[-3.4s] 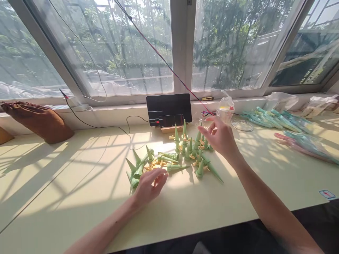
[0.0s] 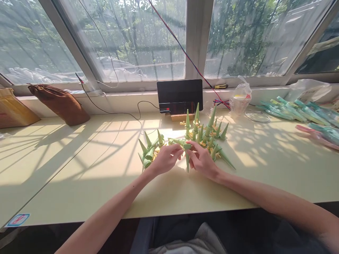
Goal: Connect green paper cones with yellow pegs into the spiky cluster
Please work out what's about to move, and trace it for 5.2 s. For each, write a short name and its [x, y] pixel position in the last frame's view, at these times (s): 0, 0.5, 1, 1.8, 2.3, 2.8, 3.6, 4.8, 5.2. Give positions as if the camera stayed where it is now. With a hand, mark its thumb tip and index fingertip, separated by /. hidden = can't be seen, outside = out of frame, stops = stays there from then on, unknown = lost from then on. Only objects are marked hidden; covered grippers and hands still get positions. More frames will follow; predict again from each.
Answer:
green paper cone: [188, 158] [188, 159] [189, 160] [190, 161] [189, 161] [189, 162] [185, 161] [174, 167] [173, 165]
left hand: [183, 150]/[182, 157] [184, 151]/[179, 160] [183, 153]/[179, 161] [187, 153]/[181, 162] [187, 152]/[182, 161] [187, 152]/[181, 161] [187, 153]/[185, 151] [172, 152]/[176, 150] [169, 147]/[171, 147]
right hand: [187, 150]/[185, 145] [188, 148]/[186, 148] [187, 149]/[189, 151] [188, 150]/[187, 149] [188, 150]/[186, 149] [187, 148]/[185, 147] [185, 151]/[182, 144] [187, 154]/[184, 154] [183, 151]/[180, 154]

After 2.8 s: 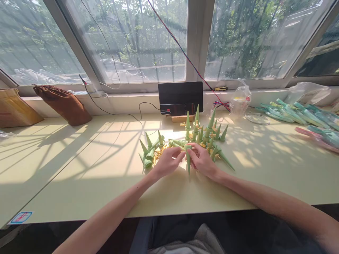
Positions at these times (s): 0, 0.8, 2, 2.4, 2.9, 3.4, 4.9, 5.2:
green paper cone: [189, 162] [186, 161] [175, 167] [174, 165] [173, 164] [174, 165] [174, 167] [174, 168]
left hand: [187, 153]/[181, 161] [187, 154]/[185, 151] [173, 153]/[176, 150] [170, 147]/[171, 147] [168, 147]/[171, 146] [170, 148]/[172, 147] [177, 152]/[175, 155] [177, 153]/[176, 154]
right hand: [187, 149]/[185, 148] [185, 152]/[183, 145] [187, 155]/[184, 155] [183, 152]/[180, 155] [180, 153]/[180, 157] [182, 152]/[184, 157] [192, 145]/[193, 151] [191, 147]/[192, 152]

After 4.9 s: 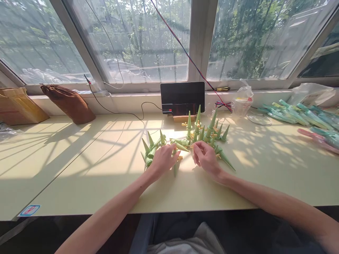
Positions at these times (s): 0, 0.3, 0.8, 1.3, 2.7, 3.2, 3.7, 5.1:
green paper cone: [175, 166] [175, 167] [177, 159] [177, 159] [179, 159] stops
small yellow peg: [180, 159] [182, 159] [183, 150] [184, 149] stops
left hand: [178, 151]/[176, 153] [178, 152]/[178, 153] [178, 145]/[178, 147] [179, 145]/[178, 147] [182, 146]/[181, 148] [184, 147]/[181, 148] stops
right hand: [193, 144]/[194, 150] [192, 146]/[193, 151] [193, 146]/[194, 149] [191, 147]/[193, 150] [188, 151]/[188, 151] [187, 151]/[187, 151] [188, 151]/[187, 151] [188, 150]/[189, 155]

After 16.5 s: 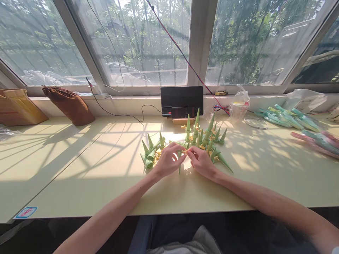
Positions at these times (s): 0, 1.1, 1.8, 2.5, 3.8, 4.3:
green paper cone: [180, 161] [188, 154] [194, 148] [195, 149] [198, 144] [198, 144]
left hand: [186, 155]/[187, 153] [182, 148]/[183, 151] [182, 153]/[184, 156] [182, 156]/[184, 158] [173, 150]/[173, 153] [171, 149]/[171, 152]
right hand: [187, 151]/[189, 158] [187, 155]/[185, 153] [195, 144]/[196, 147] [197, 146]/[194, 146] [185, 158]/[184, 159] [185, 159]/[181, 157]

